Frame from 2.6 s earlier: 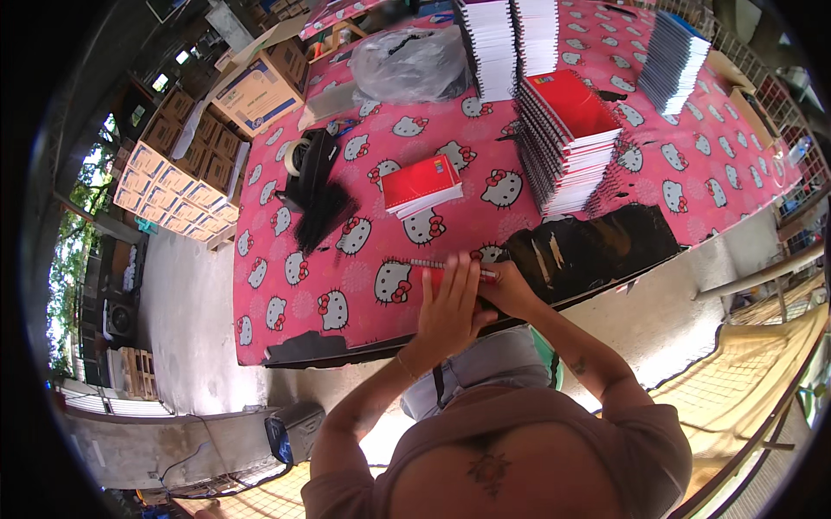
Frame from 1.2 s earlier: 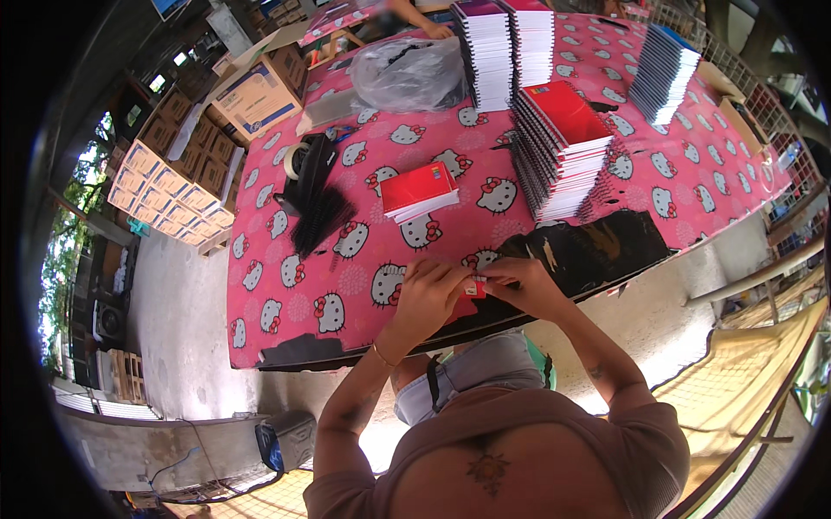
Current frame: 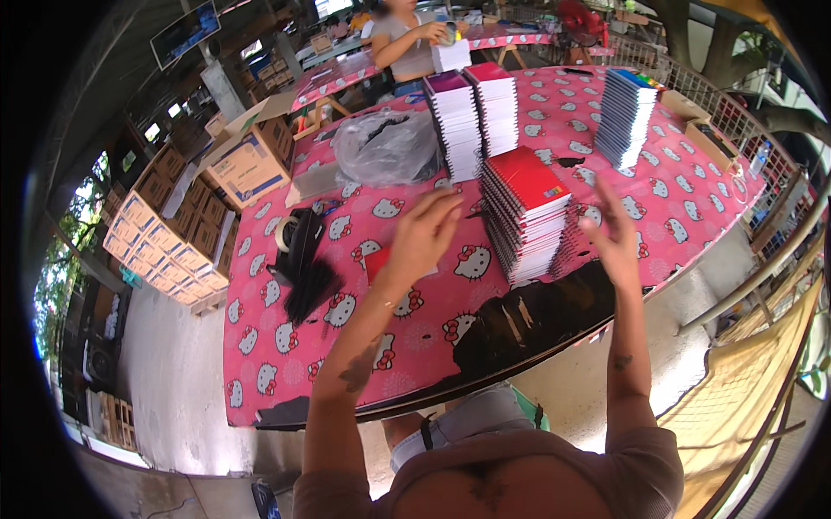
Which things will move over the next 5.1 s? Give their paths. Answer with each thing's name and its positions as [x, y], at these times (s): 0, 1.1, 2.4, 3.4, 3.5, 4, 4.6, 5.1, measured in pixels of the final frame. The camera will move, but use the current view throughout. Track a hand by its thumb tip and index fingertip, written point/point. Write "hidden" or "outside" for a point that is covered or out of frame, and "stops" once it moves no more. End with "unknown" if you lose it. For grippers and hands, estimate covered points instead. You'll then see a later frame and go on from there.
red spiral notebook: [384, 263] [434, 324] [435, 334] [441, 339] [442, 341] [439, 352] [430, 366] [427, 366]
left hand: [454, 224]/[458, 205] [374, 319]/[370, 307] [399, 340]/[397, 332] [436, 356]/[415, 323] [431, 352]/[415, 321] [427, 351]/[425, 339] [425, 359]/[419, 352] [427, 363]/[417, 355]
right hand: [589, 221]/[601, 183] [445, 331]/[438, 318] [450, 340]/[437, 325] [448, 339]/[438, 321] [448, 342]/[438, 323] [450, 353]/[439, 337] [445, 363]/[435, 352] [444, 365]/[432, 352]

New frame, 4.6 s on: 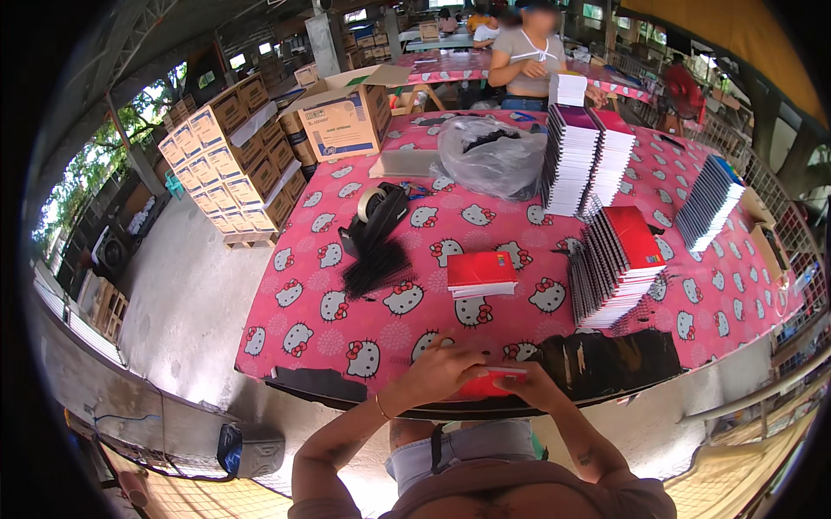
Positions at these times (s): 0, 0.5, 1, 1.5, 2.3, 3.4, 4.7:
red spiral notebook: [488, 381] [486, 381] [490, 378] [491, 375] [494, 362] [487, 360] [510, 374]
left hand: [485, 374]/[480, 365] [484, 378]/[476, 367] [484, 383]/[475, 368] [482, 371]/[476, 359] [504, 382]/[491, 334] [520, 398]/[512, 357] [514, 374]/[511, 363]
right hand: [496, 382]/[489, 369] [494, 384]/[487, 368] [493, 383]/[489, 370] [496, 382]/[491, 367] [496, 371]/[492, 358] [501, 369]/[498, 354] [533, 372]/[530, 365]

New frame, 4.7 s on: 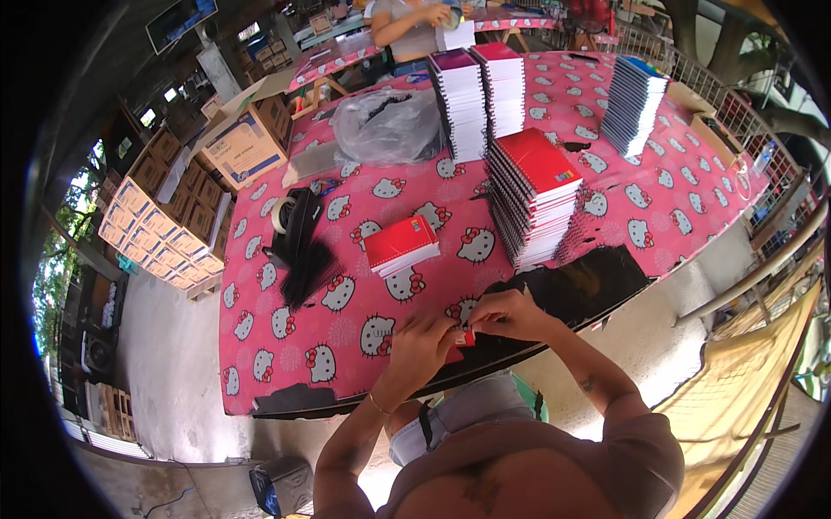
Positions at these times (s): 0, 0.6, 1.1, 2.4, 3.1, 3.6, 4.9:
red spiral notebook: [454, 337] [491, 282] [540, 156] stops
red spiral notebook: [399, 240] [399, 240] [400, 238] [445, 318] [447, 320] [444, 326] [442, 333]
left hand: [460, 335]/[452, 326] [474, 301]/[470, 279] [407, 257]/[404, 243] [357, 295]/[353, 286] [403, 329]/[396, 314] [421, 327]/[400, 300] [441, 334]/[424, 305]
right hand: [480, 328]/[474, 322] [494, 300]/[495, 263] [544, 152]/[545, 135] [451, 325]/[448, 313] [451, 328]/[445, 315] [449, 328]/[444, 317] [445, 333]/[440, 322]

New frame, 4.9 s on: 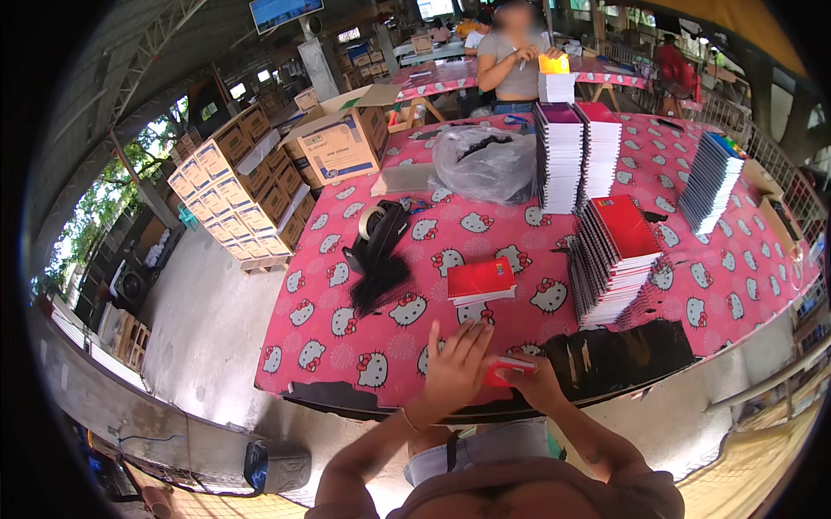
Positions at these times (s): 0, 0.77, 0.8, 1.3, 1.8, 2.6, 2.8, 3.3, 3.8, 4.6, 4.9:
red spiral notebook: [497, 370] [492, 366] [491, 372] [495, 359] [493, 362] [492, 357] [491, 360] [498, 365] [508, 368] [623, 220] [623, 220]
left hand: [499, 371]/[491, 340] [515, 399]/[497, 350] [515, 393]/[496, 342] [520, 398]/[503, 346] [515, 391]/[503, 350] [523, 403]/[511, 356] [519, 397]/[508, 350] [511, 366]/[512, 356] [508, 368]/[516, 358] [538, 257]/[547, 239] [474, 300]/[479, 285]
right hand: [502, 370]/[500, 359] [502, 374]/[494, 363] [500, 374]/[493, 362] [503, 369]/[499, 354] [505, 370]/[501, 351] [504, 372]/[497, 352] [502, 374]/[496, 356] [523, 370]/[521, 353] [525, 365]/[532, 356] [673, 284]/[691, 255] [572, 338]/[577, 318]

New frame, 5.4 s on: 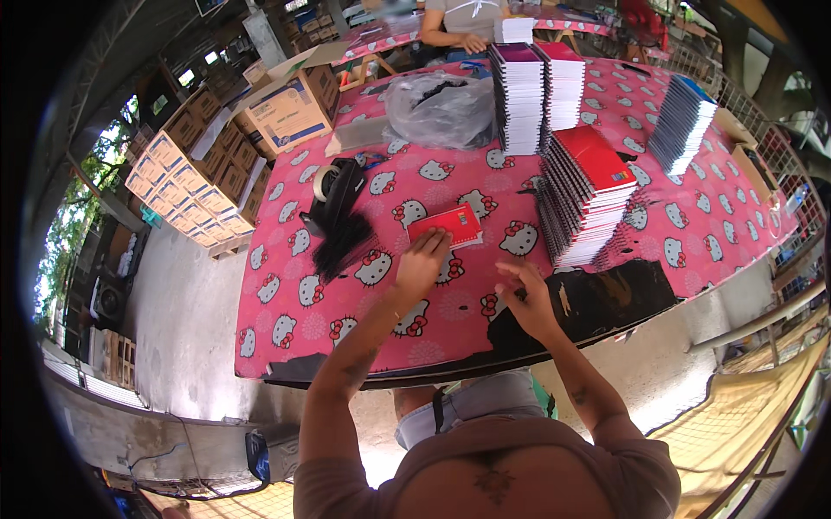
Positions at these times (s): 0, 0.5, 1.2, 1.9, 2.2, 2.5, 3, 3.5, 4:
red spiral notebook: [444, 227] [477, 304] [477, 303] [479, 305] [479, 307] [478, 308] [464, 311] [462, 312] [467, 307]
left hand: [438, 243]/[442, 231] [384, 259]/[379, 248] [428, 304]/[425, 289] [424, 293]/[423, 302] [423, 295]/[425, 304] [437, 307]/[436, 293] [455, 315]/[429, 277] [460, 328]/[436, 284] [479, 332]/[449, 283]
right hand: [499, 291]/[502, 264] [492, 311]/[493, 292] [486, 313]/[480, 297] [488, 312]/[481, 298] [488, 314]/[481, 299] [487, 316]/[480, 302] [473, 316]/[466, 296] [471, 311]/[466, 290] [469, 316]/[465, 298]

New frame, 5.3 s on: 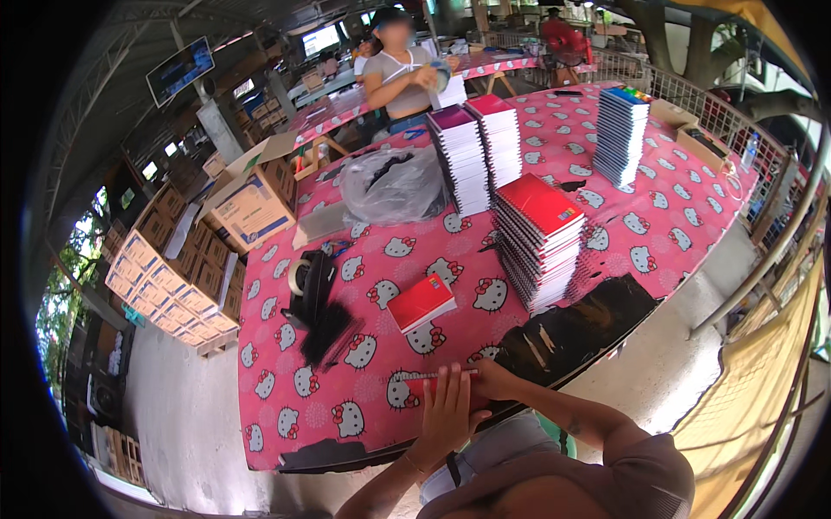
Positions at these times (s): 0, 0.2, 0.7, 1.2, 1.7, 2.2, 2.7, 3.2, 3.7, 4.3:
red spiral notebook: [441, 384] [457, 377] [458, 377] [457, 376] [457, 377] [457, 382] [456, 365] [549, 159] [540, 200] [543, 199]
red spiral notebook: [419, 301] [419, 301] [419, 301] [419, 301] [419, 301] [419, 301] [419, 301] [419, 301] [419, 301] [463, 328]
left hand: [479, 397]/[469, 373] [464, 383]/[459, 365] [462, 380]/[459, 372] [462, 380]/[456, 371] [461, 382]/[454, 370] [463, 386]/[455, 377] [455, 368]/[451, 360] [533, 150]/[523, 125] [497, 198]/[490, 190] [449, 344]/[456, 320]
right hand: [460, 389]/[449, 371] [462, 384]/[454, 367] [476, 376]/[470, 366] [469, 378]/[464, 363] [472, 378]/[467, 364] [476, 380]/[475, 373] [486, 370]/[492, 343] [580, 150]/[558, 135] [545, 183]/[548, 172] [492, 334]/[491, 303]

